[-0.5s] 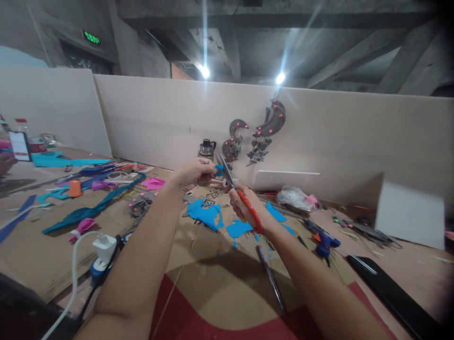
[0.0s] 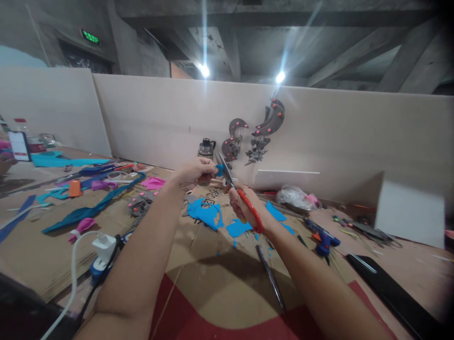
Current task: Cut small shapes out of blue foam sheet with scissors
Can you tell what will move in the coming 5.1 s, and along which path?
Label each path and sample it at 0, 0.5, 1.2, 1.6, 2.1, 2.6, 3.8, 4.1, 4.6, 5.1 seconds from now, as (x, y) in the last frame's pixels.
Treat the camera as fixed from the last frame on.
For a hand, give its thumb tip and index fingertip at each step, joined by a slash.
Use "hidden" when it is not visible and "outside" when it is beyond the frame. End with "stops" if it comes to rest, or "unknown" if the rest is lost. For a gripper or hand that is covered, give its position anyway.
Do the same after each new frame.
scissors with red and yellow handles: (239, 194) (240, 193) (240, 192) (240, 192) (241, 193) hidden (233, 217) (214, 270) (215, 279) (215, 279)
small blue foam cutout: (219, 170) (222, 169) (221, 169) (221, 170) (222, 169) (231, 165) (215, 146) (232, 159) (253, 189) (259, 200)
left hand: (218, 172)/(212, 173) (220, 172)/(213, 172) (220, 172)/(213, 171) (222, 173)/(214, 172) (221, 172)/(214, 171) (230, 167)/(227, 166) (217, 148)/(214, 149) (232, 162)/(229, 161) (255, 191)/(250, 193) (258, 204)/(254, 201)

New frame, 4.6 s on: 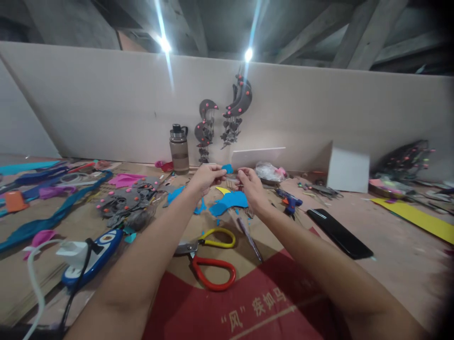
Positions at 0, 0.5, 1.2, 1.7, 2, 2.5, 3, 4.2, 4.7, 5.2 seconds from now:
small blue foam cutout: (228, 169) (235, 179) (236, 178) (234, 175) (234, 176) (234, 175) (234, 176) (244, 181) (244, 181) hidden
left hand: (230, 172)/(226, 173) (234, 183)/(231, 180) (235, 178)/(233, 179) (239, 179)/(234, 177) (236, 179)/(234, 178) (236, 177)/(235, 177) (234, 174)/(234, 176) (242, 174)/(242, 184) (246, 181)/(243, 185) (237, 169)/(238, 174)
right hand: (237, 171)/(237, 172) (241, 176)/(241, 178) (239, 177)/(241, 178) (239, 177)/(240, 178) (238, 177)/(240, 178) (238, 177)/(240, 177) (238, 179)/(239, 174) (245, 181)/(248, 180) (243, 181)/(246, 180) (262, 193)/(265, 190)

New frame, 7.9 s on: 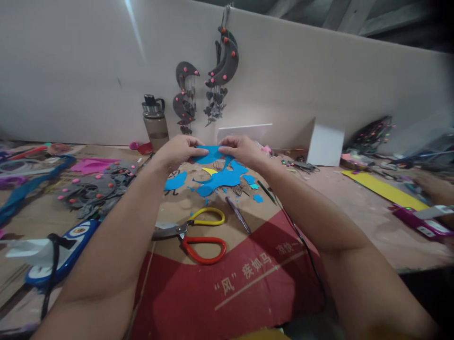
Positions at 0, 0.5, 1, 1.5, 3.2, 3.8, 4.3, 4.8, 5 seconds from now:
blue foam scrap with a thin loop: (211, 154) (209, 145) (204, 135) (202, 132) (210, 128) (205, 128) (211, 129) stops
left hand: (210, 152)/(205, 150) (209, 141)/(203, 141) (203, 138)/(198, 140) (204, 140)/(198, 143) (212, 136)/(210, 144) (213, 137)/(210, 143) (210, 131)/(211, 142) (218, 137)/(212, 143) (218, 138)/(212, 145)
right hand: (217, 145)/(220, 148) (251, 182)/(246, 178) (251, 181)/(246, 173) (243, 166)/(243, 166) (216, 134)/(217, 142) (223, 127)/(218, 139) (217, 136)/(218, 141) stops

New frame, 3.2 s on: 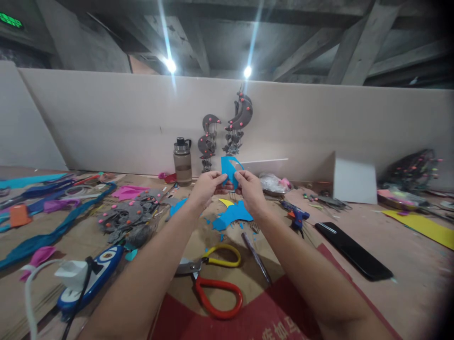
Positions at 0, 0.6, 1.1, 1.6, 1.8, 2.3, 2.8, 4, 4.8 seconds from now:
scissors with red and yellow handles: (206, 273) (206, 273) (206, 273) (206, 273) (206, 273) (206, 273) (206, 273) (206, 273) (226, 260)
blue foam scrap with a thin loop: (231, 170) (228, 170) (232, 170) (231, 172) (231, 171) (232, 173) (232, 173) (211, 164) (185, 150)
left hand: (231, 173)/(229, 179) (232, 173)/(229, 178) (230, 169)/(230, 178) (236, 175)/(231, 178) (236, 175)/(231, 180) (237, 173)/(232, 183) (237, 177)/(231, 182) (215, 164)/(211, 168) (187, 148)/(180, 154)
right hand: (234, 171)/(236, 177) (241, 166)/(236, 175) (236, 173)/(236, 177) (237, 172)/(237, 178) (237, 171)/(237, 179) (237, 172)/(238, 178) (242, 170)/(238, 177) (225, 180)/(226, 179) (233, 274)/(219, 247)

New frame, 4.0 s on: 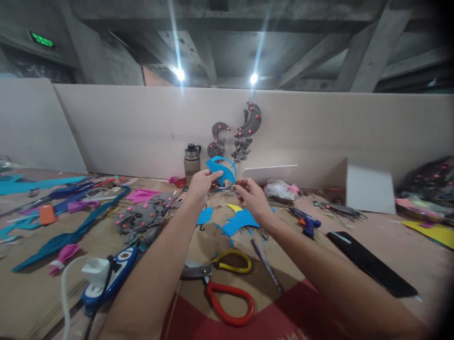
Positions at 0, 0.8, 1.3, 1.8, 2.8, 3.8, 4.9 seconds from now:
scissors with red and yellow handles: (216, 277) (237, 266) (238, 212) (235, 196) (234, 194) (237, 195) (238, 192)
blue foam scrap with a thin loop: (221, 171) (198, 158) (202, 160) (211, 164) (217, 166) stops
left hand: (226, 171)/(221, 174) (200, 156)/(192, 161) (205, 157)/(200, 163) (216, 162)/(209, 166) (221, 164)/(216, 170) (222, 163)/(216, 167) (224, 166)/(218, 167)
right hand: (235, 186)/(235, 186) (244, 281)/(228, 253) (230, 221)/(227, 201) (225, 197)/(225, 192) (224, 195)/(226, 191) (225, 196)/(232, 200) (229, 192)/(231, 192)

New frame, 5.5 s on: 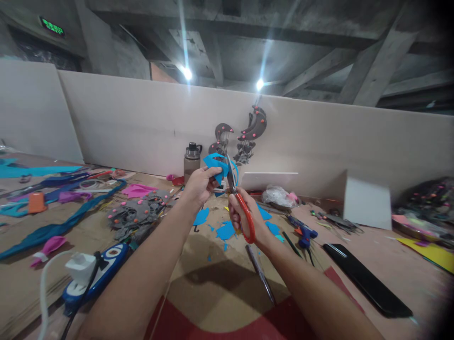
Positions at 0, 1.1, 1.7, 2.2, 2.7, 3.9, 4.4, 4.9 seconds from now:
left hand: (223, 168)/(217, 168) (218, 170)/(213, 169) (219, 171)/(215, 170) (219, 171)/(213, 170) (218, 173)/(212, 171) (213, 178)/(211, 174) stops
right hand: (226, 198)/(230, 197) (223, 200)/(226, 198) (227, 200)/(231, 208) (227, 200)/(230, 207) (226, 200)/(230, 206) (228, 203)/(230, 207) (228, 202)/(227, 207) (228, 204)/(231, 208)

